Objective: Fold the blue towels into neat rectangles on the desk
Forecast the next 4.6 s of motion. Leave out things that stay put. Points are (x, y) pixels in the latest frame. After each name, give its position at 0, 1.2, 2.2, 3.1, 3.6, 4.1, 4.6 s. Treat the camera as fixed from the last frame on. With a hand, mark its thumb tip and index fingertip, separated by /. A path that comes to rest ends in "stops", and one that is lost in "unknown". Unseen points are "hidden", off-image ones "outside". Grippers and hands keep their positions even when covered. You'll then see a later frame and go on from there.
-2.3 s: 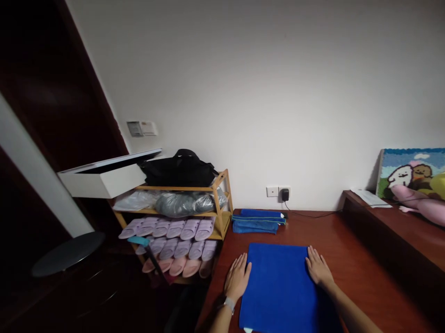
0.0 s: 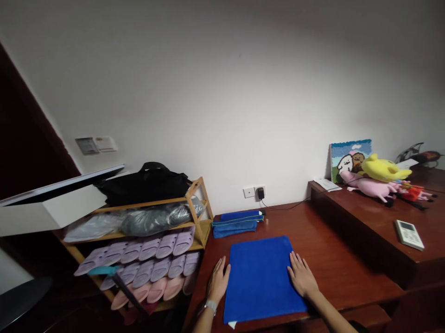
left hand: (229, 264)/(229, 256) (241, 283)/(233, 270) (248, 294)/(239, 278) (293, 289)/(288, 270) (242, 304)/(234, 285) (241, 304)/(234, 285) (284, 277)/(280, 261)
right hand: (289, 267)/(290, 254) (292, 274)/(292, 260) (294, 280)/(294, 265) (296, 291)/(295, 274) (296, 292)/(296, 275) (289, 271)/(290, 258) unknown

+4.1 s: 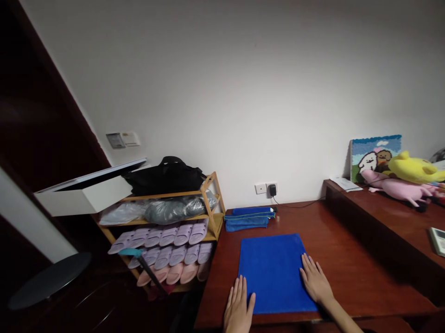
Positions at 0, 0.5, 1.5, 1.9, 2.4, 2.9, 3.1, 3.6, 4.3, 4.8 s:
left hand: (252, 295)/(245, 277) (296, 274)/(291, 258) (240, 270)/(239, 259) (268, 261)/(268, 249) (255, 262)/(249, 250) (238, 264)/(241, 251) (238, 265)/(241, 252) (279, 252)/(278, 241) (240, 258)/(240, 248) (239, 258)/(240, 249)

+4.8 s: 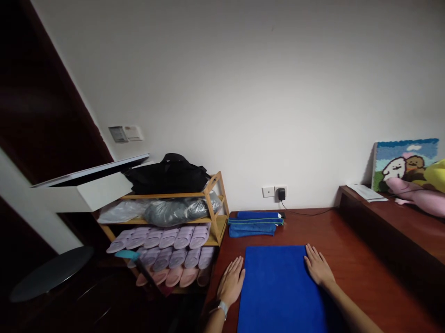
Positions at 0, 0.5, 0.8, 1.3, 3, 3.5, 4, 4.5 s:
dark blue square towel: (280, 287) (280, 287) (280, 287) (280, 287) (280, 287) (280, 287) (278, 294) (308, 285)
left hand: (243, 269)/(244, 258) (302, 257)/(298, 246) (287, 256)/(283, 244) (245, 264)/(244, 254) outside/(252, 324) unknown
right hand: (305, 257)/(306, 246) (306, 257)/(304, 246) (306, 256)/(306, 245) (306, 256)/(306, 246) (325, 332)/(319, 305) outside (313, 322)/(307, 303) (300, 293)/(299, 274)

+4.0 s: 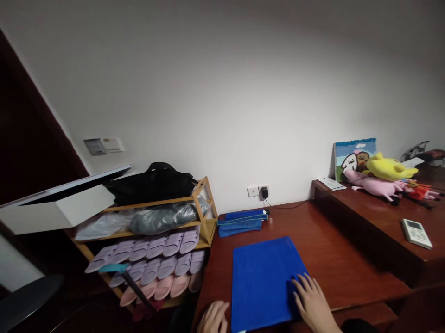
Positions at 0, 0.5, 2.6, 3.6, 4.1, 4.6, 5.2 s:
dark blue square towel: (267, 280) (292, 268) (304, 218) stops
lighter blue long towel: (240, 228) (240, 228) hidden (242, 246) (242, 268) (243, 267) (241, 262)
left hand: (221, 316)/(230, 303) (220, 271)/(221, 262) (219, 273)/(221, 264) (219, 274)/(221, 264) (220, 271)/(224, 271) (249, 290)/(253, 294) (246, 279)/(244, 284)
right hand: (294, 293)/(289, 280) (284, 274)/(283, 259) unknown

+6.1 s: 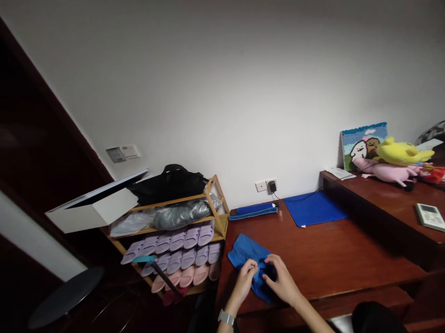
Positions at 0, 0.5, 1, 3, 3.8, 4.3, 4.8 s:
lighter blue long towel: (253, 262) (257, 258) (316, 266) (289, 266) stops
left hand: (258, 264)/(256, 269) (274, 294)/(277, 285) (220, 286)/(227, 280) (232, 278)/(235, 276) (237, 257)/(236, 249) stops
right hand: (266, 275)/(264, 263) (277, 234)/(281, 240) (385, 220)/(393, 223) (339, 248)/(336, 248) (302, 210)/(300, 213) (294, 241)/(289, 235) (290, 241)/(288, 232)

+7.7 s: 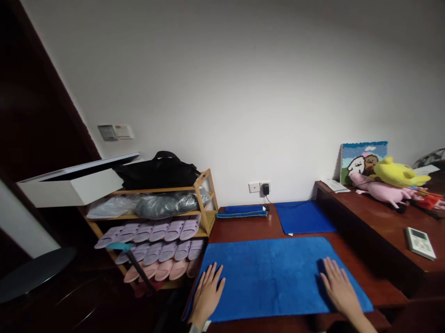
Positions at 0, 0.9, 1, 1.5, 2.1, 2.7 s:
left hand: (223, 278)/(222, 264) (218, 270)/(218, 261) (219, 260)/(218, 252) (222, 253)/(221, 243) unknown
right hand: (321, 277)/(318, 260) (332, 264)/(330, 252) (313, 253)/(314, 243) (312, 244)/(313, 235) (281, 247)/(282, 236) (322, 245)/(322, 237)

